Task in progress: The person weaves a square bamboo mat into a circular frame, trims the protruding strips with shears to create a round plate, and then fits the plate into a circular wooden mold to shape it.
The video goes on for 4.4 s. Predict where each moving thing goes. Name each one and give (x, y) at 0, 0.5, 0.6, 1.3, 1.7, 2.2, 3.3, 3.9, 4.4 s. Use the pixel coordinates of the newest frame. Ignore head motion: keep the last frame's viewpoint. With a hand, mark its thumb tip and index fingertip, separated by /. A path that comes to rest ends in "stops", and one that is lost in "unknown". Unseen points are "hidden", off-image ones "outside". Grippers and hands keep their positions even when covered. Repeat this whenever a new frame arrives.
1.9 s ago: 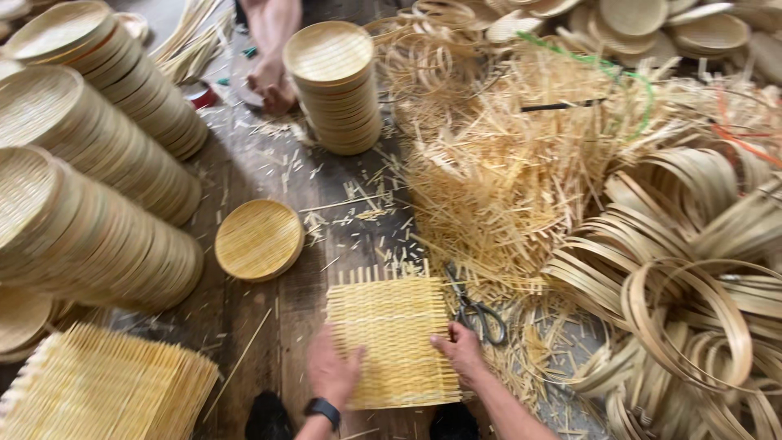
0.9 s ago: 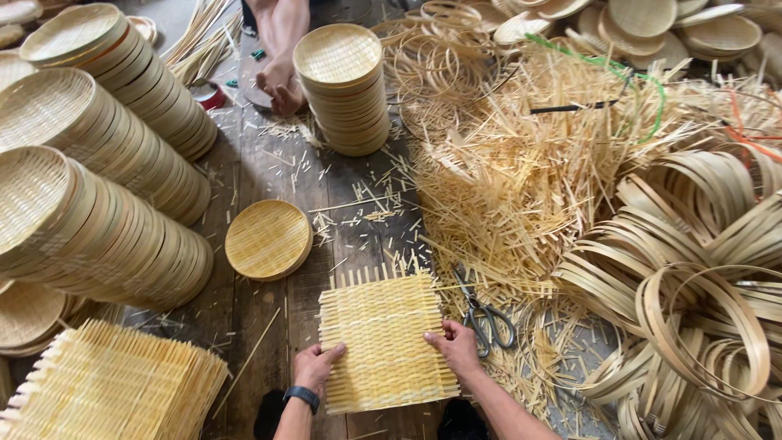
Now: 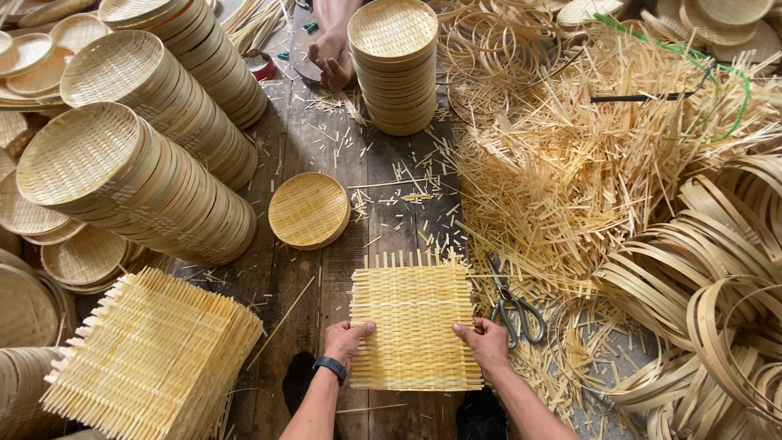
woven bamboo mat: (413, 325) (411, 328) (411, 329) (404, 321) (399, 313) (411, 313) (417, 319) stops
thin bamboo hoop: (755, 347) (755, 347) (755, 347) (755, 347) (755, 347) outside (482, 408) (425, 320) (424, 319)
left hand: (372, 324)/(367, 328) (416, 373)/(406, 388) (414, 377)/(411, 385) (410, 373)/(407, 371) (417, 364)/(419, 366) (494, 398)/(487, 404) (387, 302)/(398, 352) (353, 279)/(364, 297) (358, 273)/(367, 297)
right hand: (454, 328)/(461, 328) (453, 330)/(460, 329) (454, 330)/(460, 328) (452, 319)/(465, 316) (664, 310)/(674, 310) outside (415, 348)/(423, 340) (493, 275)/(471, 291) (483, 270)/(487, 304)

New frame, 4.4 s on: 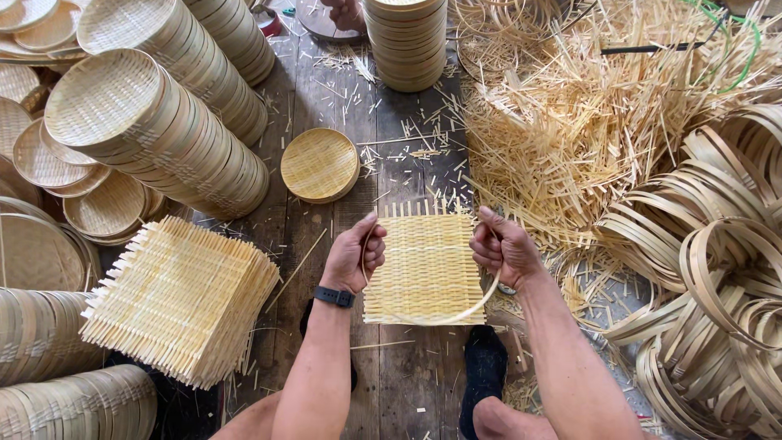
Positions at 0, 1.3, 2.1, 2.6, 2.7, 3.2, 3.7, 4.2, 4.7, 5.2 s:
woven bamboo mat: (423, 266) (423, 266) (423, 266) (423, 266) (423, 266) (423, 266) (423, 266) (430, 250) (442, 256) (441, 253)
thin bamboo hoop: (430, 263) (421, 246) (424, 270) (423, 270) (424, 272) (425, 279) (420, 273) (423, 265) (432, 270) (431, 269)
left hand: (370, 213)/(378, 234) (355, 221)/(374, 225) (380, 268)/(374, 266) (380, 268)/(374, 264) (379, 269)/(373, 265) (381, 277)/(374, 274) (383, 267)/(378, 264) (404, 244)/(394, 229) (425, 222)/(424, 218) (425, 223)/(425, 217)
right hand: (487, 207)/(490, 238) (475, 219)/(462, 226) (466, 261)/(471, 253) (466, 262)/(471, 255) (467, 264)/(472, 259) (464, 270)/(471, 264) (466, 263)/(472, 258) (431, 309)/(425, 254) (419, 309)/(417, 270) (417, 303)/(417, 269)

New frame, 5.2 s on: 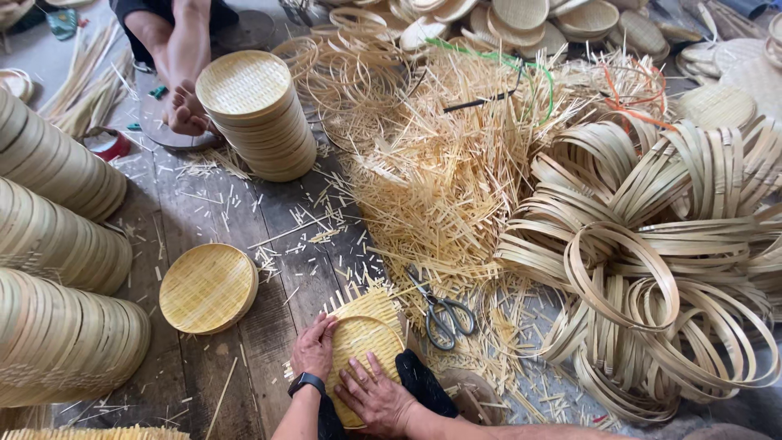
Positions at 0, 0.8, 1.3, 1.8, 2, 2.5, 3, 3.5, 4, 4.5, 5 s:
woven bamboo mat: (358, 352) (354, 372) (347, 373) (348, 372) (345, 377) (352, 379) (357, 383) (358, 382) (354, 386) (345, 381) (346, 377)
thin bamboo hoop: (359, 365) (360, 380) (353, 381) (353, 379) (349, 382) (354, 382) (358, 385) (360, 385) (356, 387) (346, 382) (346, 378)
left hand: (333, 324)/(332, 317) (330, 333)/(328, 327) (325, 334)/(324, 333) (322, 333)/(322, 333) (324, 332)/(324, 331) (324, 327)/(327, 337) (329, 329)/(332, 340) (305, 346)/(290, 341) (301, 372)/(307, 379) (337, 345)/(316, 330) (340, 427)/(347, 402)
right hand: (347, 424)/(336, 385) (376, 419)/(380, 409) outside/(342, 406) outside/(330, 397) (337, 350)/(332, 331) (337, 326)/(341, 337) (360, 317)/(371, 338) (309, 341)/(323, 339) (300, 354)/(324, 343) (405, 322)/(412, 310) (449, 349)/(453, 347)

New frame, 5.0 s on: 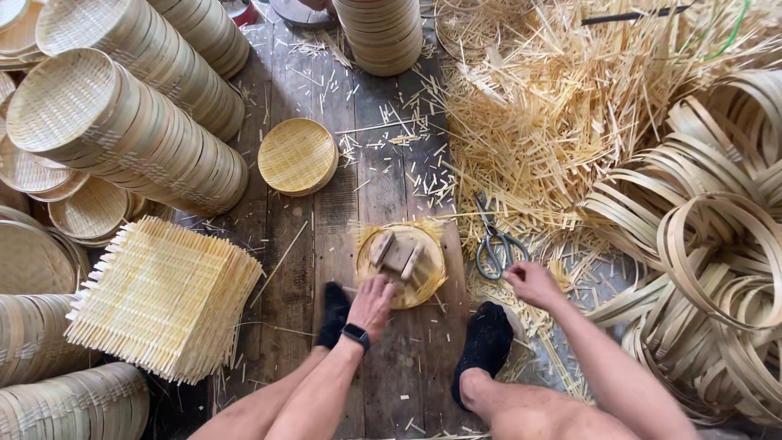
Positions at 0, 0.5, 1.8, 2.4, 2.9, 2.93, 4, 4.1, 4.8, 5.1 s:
woven bamboo mat: (401, 264) (401, 261) (413, 273) (420, 275) (416, 278) (416, 277) (418, 278) stops
thin bamboo hoop: (401, 265) (401, 261) (413, 273) (421, 275) (417, 278) (417, 277) stops
metal shears: (495, 243) (490, 240) (473, 269) (465, 261) (470, 265) (473, 265) (474, 261) (464, 257) (468, 264) (465, 264)
round wooden mold: (401, 259) (401, 256) (415, 269) (422, 272) stops
left hand: (385, 303)/(397, 285) (422, 271)/(397, 230) (433, 296)/(419, 245) (431, 304)/(431, 255) (426, 307)/(438, 263) (432, 300)/(430, 257) (436, 300)/(437, 263) (434, 303)/(438, 266) (440, 283)/(397, 247) (438, 292)/(413, 242)
right hand: (504, 275)/(508, 275) (494, 274)/(506, 263) (476, 290)/(498, 273) (473, 271)/(491, 266) (484, 270)/(495, 270) (487, 270)/(497, 270) (489, 268)/(501, 263) (473, 270)/(488, 257) (482, 267)/(493, 266) (481, 279)/(495, 287)

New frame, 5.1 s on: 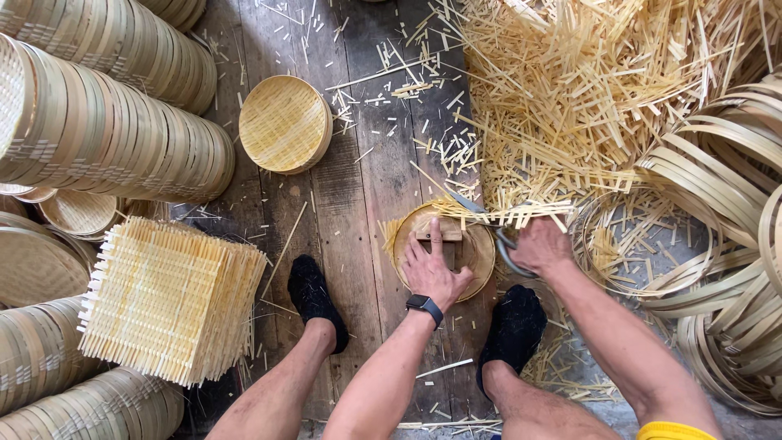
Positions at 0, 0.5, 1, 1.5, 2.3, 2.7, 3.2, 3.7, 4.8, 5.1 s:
woven bamboo mat: (442, 251) (443, 255) (439, 259) (435, 258) (437, 266) (434, 268) (434, 265) (442, 272) (442, 276) (437, 259)
thin bamboo hoop: (444, 252) (444, 256) (439, 259) (435, 258) (437, 266) (434, 268) (434, 265) (442, 272) (442, 276) (437, 259)
metal shears: (499, 227) (499, 229) (497, 231) (501, 233) (485, 228) (484, 231) (550, 202) (551, 210) stops
round wooden mold: (445, 248) (445, 252) (440, 255) (435, 256) (437, 264) (435, 266) (435, 263) (440, 274) (441, 275) (435, 254)
left hand: (464, 271)/(431, 215) (456, 286)/(447, 219) (440, 288)/(459, 229) (458, 278)/(452, 230) (455, 289)/(467, 267) (455, 292)/(464, 279) (462, 258)/(451, 240) (441, 221)/(431, 219) (398, 264)/(391, 264) (397, 275)/(403, 276)
right hand: (518, 240)/(536, 251) (514, 232)/(530, 222) (522, 231)/(534, 233) (529, 231)/(537, 236) (505, 237)/(522, 230) (506, 241)/(528, 228) (534, 218)/(579, 215) (478, 256)/(486, 249) (483, 273)/(490, 270) (477, 274)/(476, 273)

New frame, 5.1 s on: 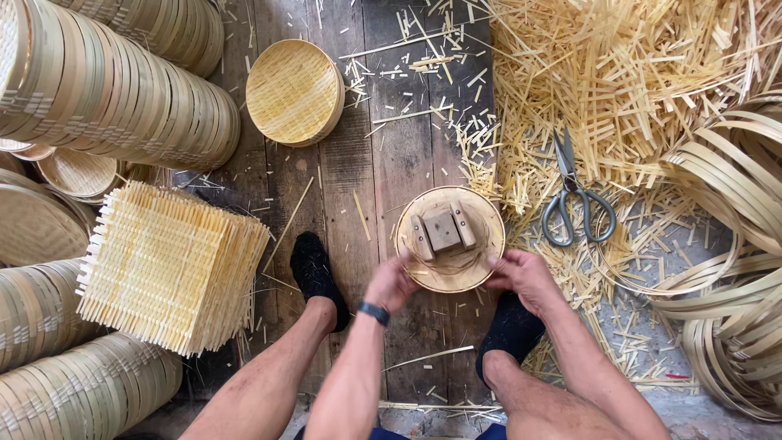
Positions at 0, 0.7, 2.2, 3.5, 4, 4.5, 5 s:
woven bamboo mat: (450, 240) (443, 249) (394, 226) (334, 103) (292, 84) (288, 83) (284, 87)
thin bamboo hoop: (450, 240) (443, 249) (394, 226) (334, 103) (292, 84) (288, 83) (284, 87)
round wooden mold: (447, 233) (452, 244) (470, 246) (444, 234) stops
left hand: (407, 252)/(413, 254) (411, 252)/(408, 244) (335, 192)/(346, 195) (338, 158)/(349, 149) (318, 137)/(322, 123) (311, 138)/(311, 117) (228, 279)/(171, 241)
right hand: (491, 258)/(489, 257) (469, 275)/(510, 215) (519, 253)/(515, 237) (500, 273)/(503, 271) stops

